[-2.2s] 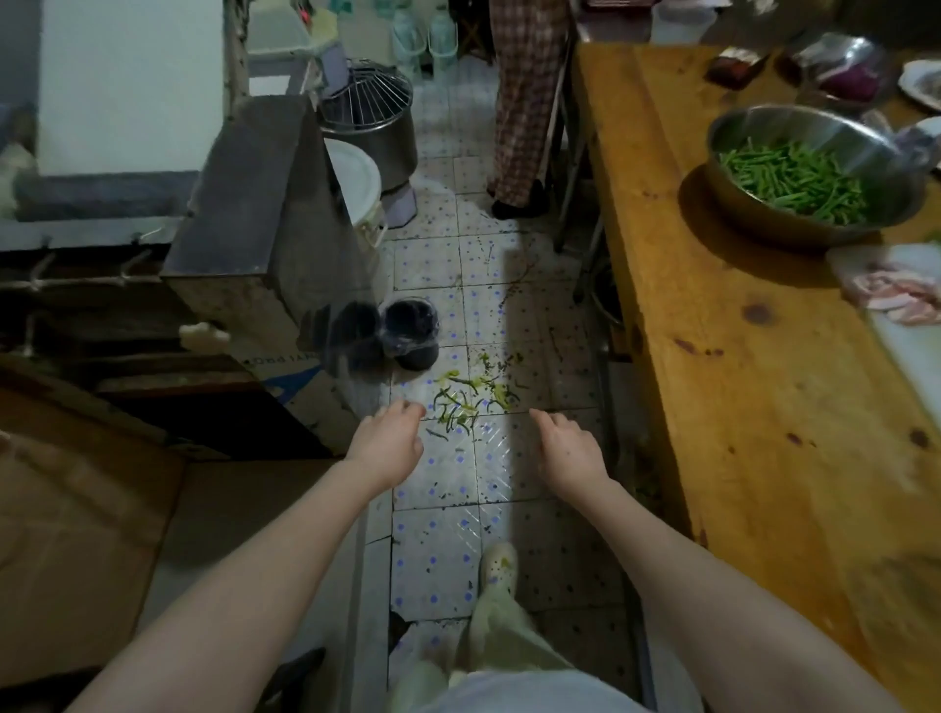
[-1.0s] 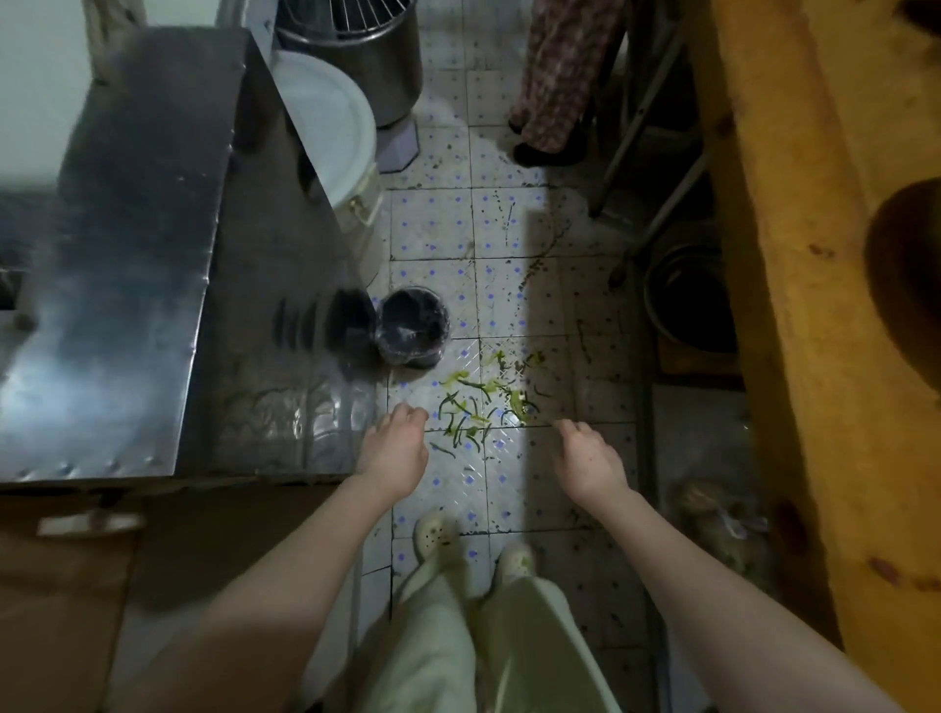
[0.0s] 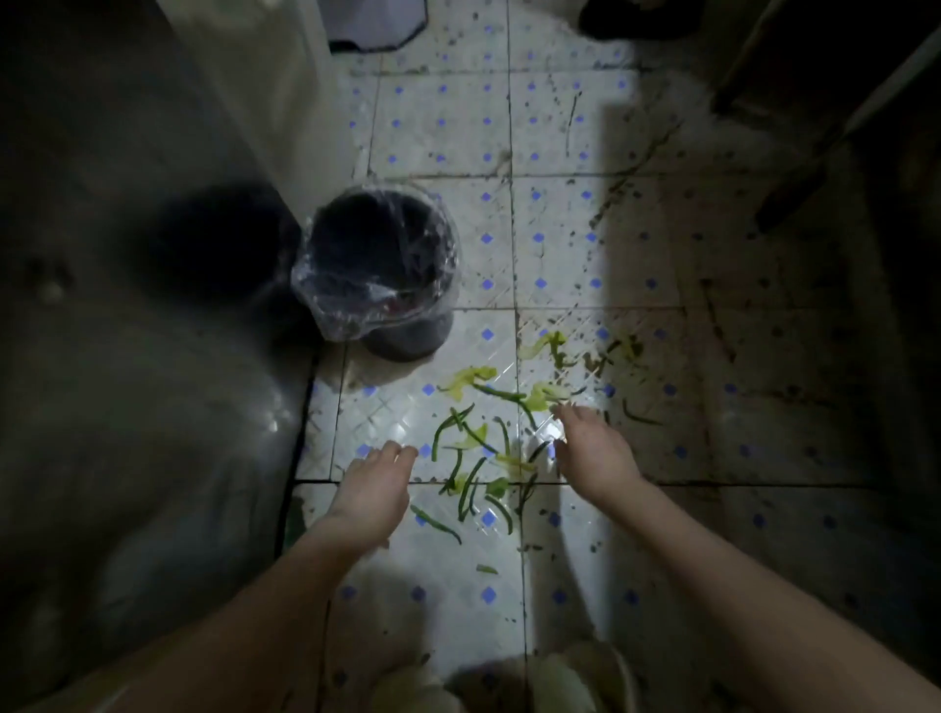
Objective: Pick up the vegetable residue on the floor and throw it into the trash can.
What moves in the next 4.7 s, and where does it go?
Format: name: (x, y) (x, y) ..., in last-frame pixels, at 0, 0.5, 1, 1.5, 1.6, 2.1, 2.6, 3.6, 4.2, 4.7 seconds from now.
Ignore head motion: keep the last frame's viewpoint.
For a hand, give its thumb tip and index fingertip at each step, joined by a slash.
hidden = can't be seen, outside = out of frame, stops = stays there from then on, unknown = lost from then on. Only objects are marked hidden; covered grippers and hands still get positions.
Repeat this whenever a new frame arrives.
green bean and small leaf scrap: (472, 435) (472, 435) (472, 435) (484, 446) (482, 444) (434, 452) (425, 468) (426, 462) (414, 378) (375, 258)
bunch of bean pieces and leaf bits: (510, 465) (510, 465) (510, 465) (510, 465) (510, 465) (506, 458) (499, 454) (504, 461) (509, 385) (487, 294)
left hand: (397, 479)/(413, 442) (431, 446)/(430, 415) (478, 444)/(473, 401) (454, 450)/(472, 427) (451, 448)/(466, 426) (398, 463)/(416, 445) (389, 479)/(408, 459) (383, 476)/(408, 458) (364, 398)/(390, 369) (336, 271)/(352, 241)
right hand: (564, 436)/(553, 403) (562, 430)/(552, 398) (577, 453)/(563, 420) (590, 466)/(575, 429) (582, 470)/(569, 434) (520, 476)/(510, 441) (505, 487)/(490, 456) (537, 473)/(518, 472) (533, 403)/(519, 401) (514, 306)/(496, 306)

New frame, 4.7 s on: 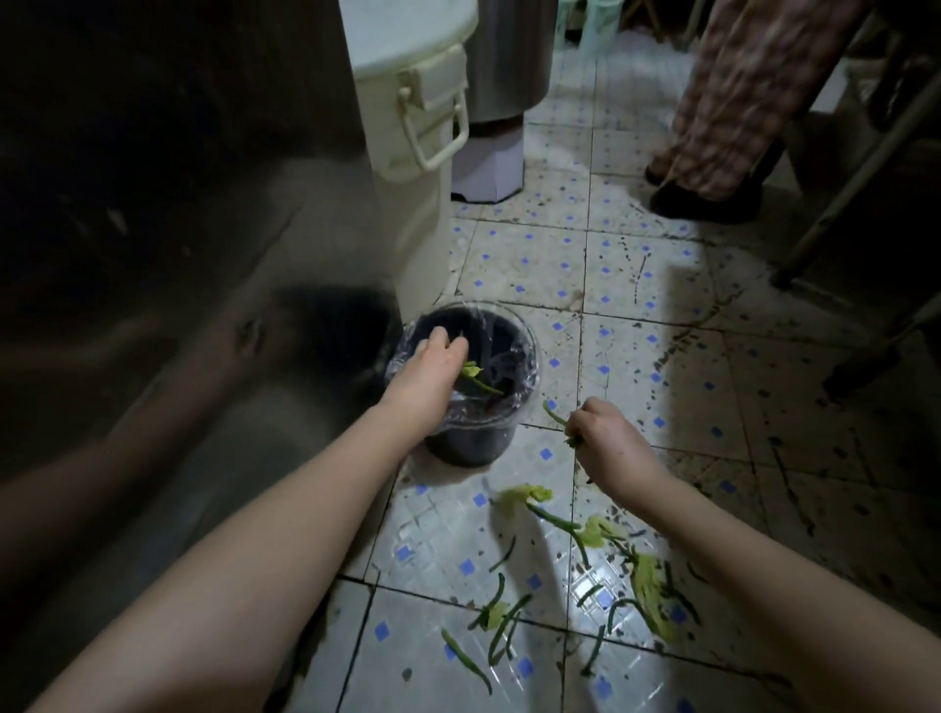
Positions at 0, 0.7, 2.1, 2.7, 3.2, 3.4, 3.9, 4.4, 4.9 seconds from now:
green bean and small leaf scrap: (475, 375) (456, 394) hidden hidden hidden hidden hidden hidden hidden
bunch of bean pieces and leaf bits: (562, 422) (488, 341) hidden hidden hidden hidden hidden hidden hidden
bunch of green beans with leaf bit: (501, 616) (501, 616) (501, 616) (501, 616) (517, 620) (526, 620) (517, 637) (508, 641) (495, 688)
left hand: (437, 380)/(457, 357) (435, 385)/(432, 364) (450, 592)/(466, 562) (462, 658)/(503, 600) (480, 655)/(514, 615) (500, 680)/(531, 620) (489, 645)/(510, 619) (463, 638)/(494, 617) (457, 677)/(493, 651)
right hand: (589, 439)/(570, 435) (509, 359)/(497, 353) (580, 546)/(559, 519) (588, 591)/(571, 570) (586, 595)/(570, 578) (588, 598)/(571, 578) (593, 606)/(575, 584) (597, 612)/(577, 591) (575, 609)/(559, 592)

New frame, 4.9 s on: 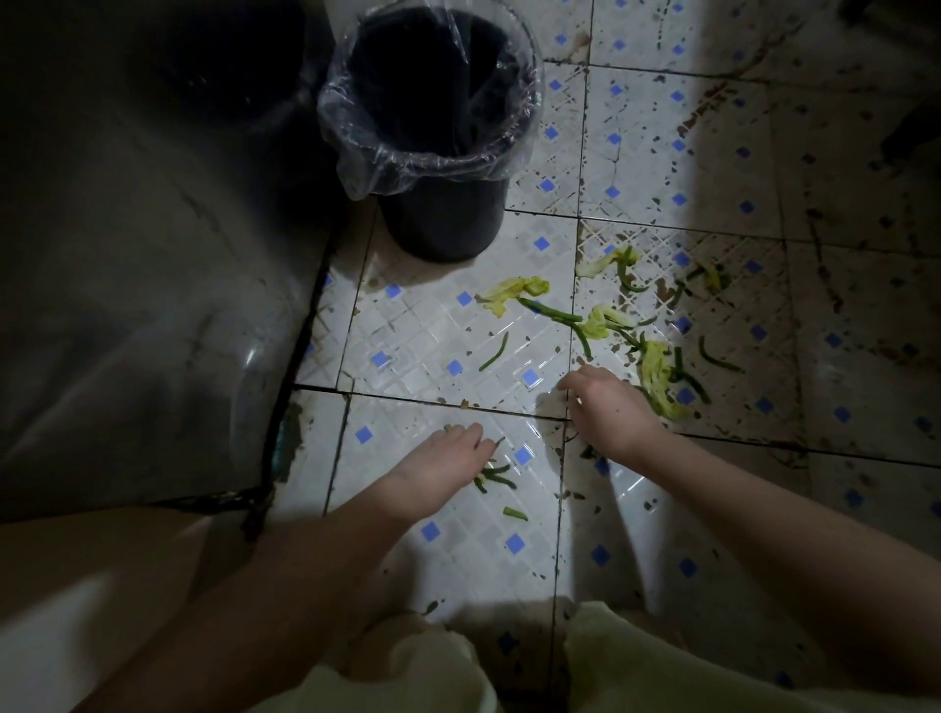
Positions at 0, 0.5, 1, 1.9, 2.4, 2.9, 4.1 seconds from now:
bunch of green beans with leaf bit: (491, 475) (482, 434) (486, 370) (458, 366) (454, 362) (449, 357) (451, 341)
bunch of long green beans: (551, 312) (551, 312) (543, 307) (472, 342) (481, 332) (468, 300) (485, 319)
yellow-green leaf strip: (513, 291) (513, 291) (513, 291) (513, 291) (513, 291) (482, 283) (508, 312)
left hand: (451, 467)/(487, 442) (437, 424)/(464, 408) (435, 373)/(467, 354) (411, 389)/(431, 381) (406, 380)/(431, 368) (399, 392)/(425, 368) (384, 374)/(434, 327)
right hand: (578, 394)/(560, 381) (578, 373)/(560, 365) (572, 322)/(558, 308) (500, 356)/(486, 341) (527, 334)/(506, 317) (502, 303)/(491, 282) (538, 338)/(521, 322)

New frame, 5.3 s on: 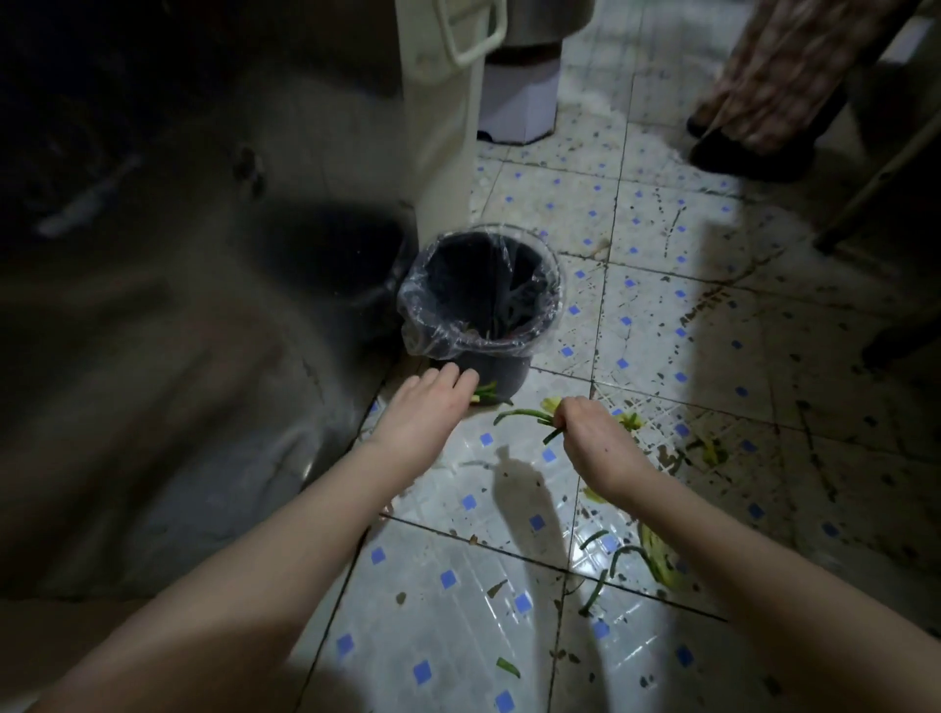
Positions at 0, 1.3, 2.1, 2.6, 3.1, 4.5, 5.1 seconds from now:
bunch of green beans with leaf bit: (487, 394) (462, 317) hidden hidden hidden hidden hidden
bunch of long green beans: (528, 416) (479, 256) hidden hidden hidden hidden hidden
yellow-green leaf strip: (551, 406) (502, 244) hidden hidden hidden hidden hidden
green bean with wilted scraps: (706, 451) (706, 451) (706, 451) (706, 451) (706, 451) (665, 473) (672, 484)
left hand: (426, 418)/(469, 379) (418, 300)/(440, 270) (499, 332)/(516, 307) (561, 382)/(591, 365) (583, 419)/(608, 394) (601, 439)/(609, 436) (610, 473)/(627, 468)
right hand: (579, 433)/(560, 428) (520, 269)/(511, 257) (613, 349)/(593, 314) (710, 438)/(691, 401) (715, 485)/(709, 463) (687, 465)/(679, 466) (705, 488)/(696, 485)

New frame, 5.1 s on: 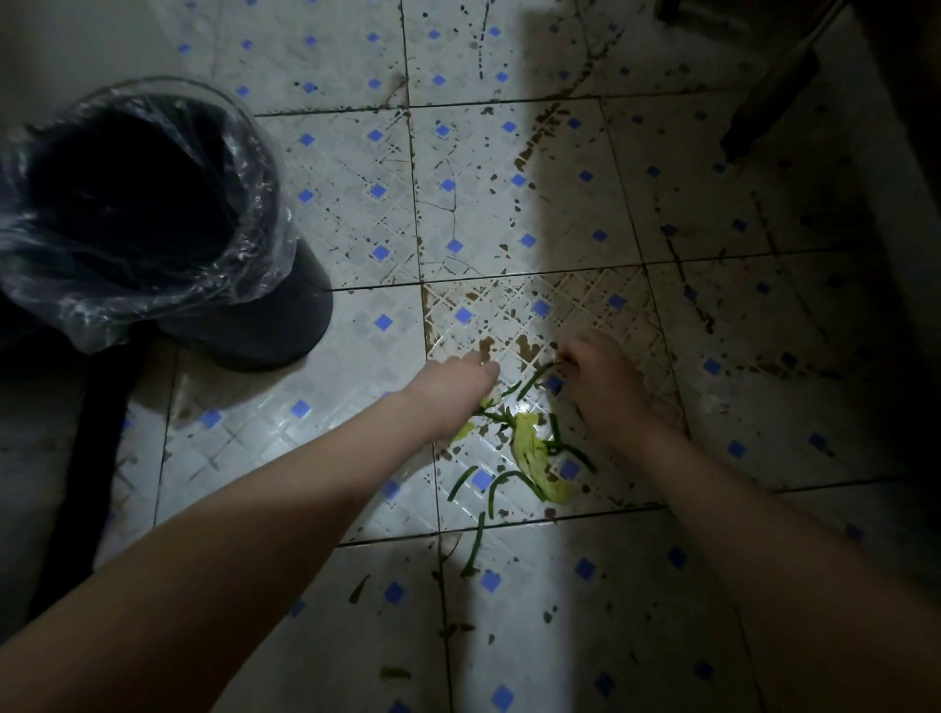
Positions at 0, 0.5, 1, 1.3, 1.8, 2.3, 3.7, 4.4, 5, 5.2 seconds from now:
pale green leaf scrap: (468, 425) (461, 421) (453, 416) (407, 388) hidden hidden hidden hidden hidden hidden
green bean with wilted scraps: (538, 376) (550, 398) (557, 397) (531, 386) (424, 327) (292, 217) hidden hidden hidden hidden
left hand: (463, 392)/(482, 377) (466, 408)/(492, 389) (453, 383)/(468, 368) (398, 349)/(442, 306) (192, 236)/(231, 169) (45, 215)/(39, 131) (156, 258)/(164, 180) (442, 353)/(477, 315) (463, 412)/(495, 373) (467, 418)/(499, 380)
right hand: (575, 369)/(563, 371) (584, 382)/(577, 394) (595, 378)/(584, 378) (579, 366)/(562, 364) (448, 299)/(442, 294) (303, 173)/(305, 175) (374, 226)/(329, 174) (624, 373)/(593, 341) (567, 453)/(560, 399) (554, 454)/(550, 404)

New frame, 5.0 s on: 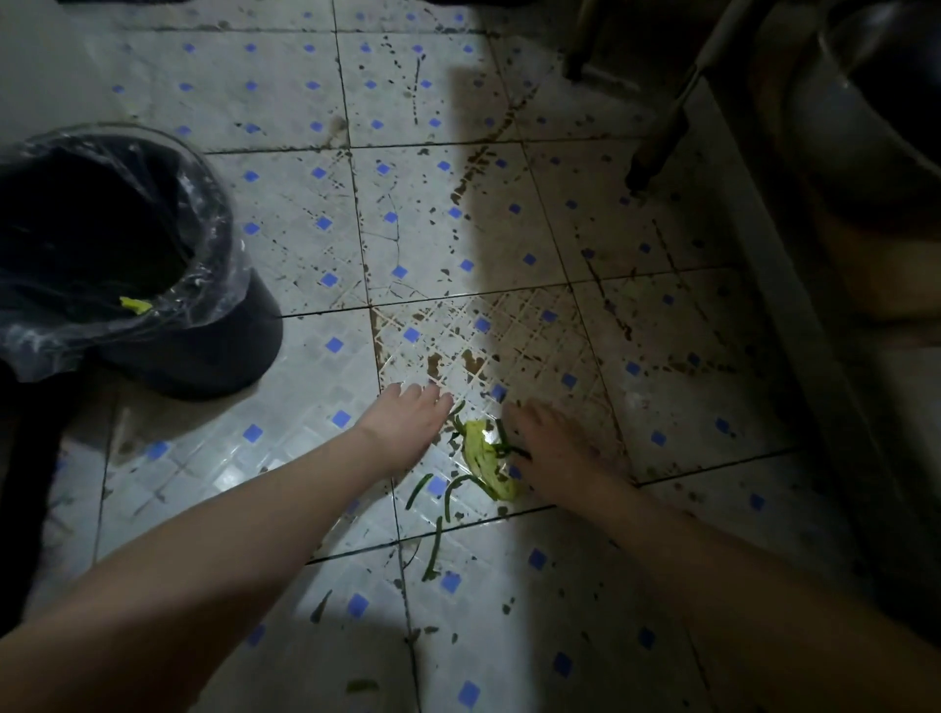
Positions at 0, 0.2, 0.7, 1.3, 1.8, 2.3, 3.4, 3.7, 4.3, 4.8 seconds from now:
dark green bean pieces: (512, 445) (507, 444) (500, 445) (552, 411) (558, 400) (585, 406) (516, 426) (486, 414) (387, 356) (306, 335)
large pale lettuce leaf: (484, 457) (484, 457) (480, 454) (511, 426) (512, 425) (523, 426) (440, 400) (396, 333) (156, 251) (54, 293)
left hand: (416, 422)/(445, 384) (420, 429)/(448, 390) (425, 413)/(436, 386) (433, 428)/(453, 403) (474, 415)/(490, 407) (509, 429)/(513, 410) (424, 402)/(425, 396) (377, 334)/(385, 329) (109, 268)/(131, 234) outside/(32, 263)
right hand: (515, 453)/(506, 404) (503, 455)/(496, 410) (511, 452)/(490, 437) (564, 420)/(549, 412) (586, 409)/(567, 400) (615, 422)/(595, 408) (538, 439)/(528, 433) (518, 422)/(497, 417) (428, 354)/(397, 350) (350, 328)/(322, 330)

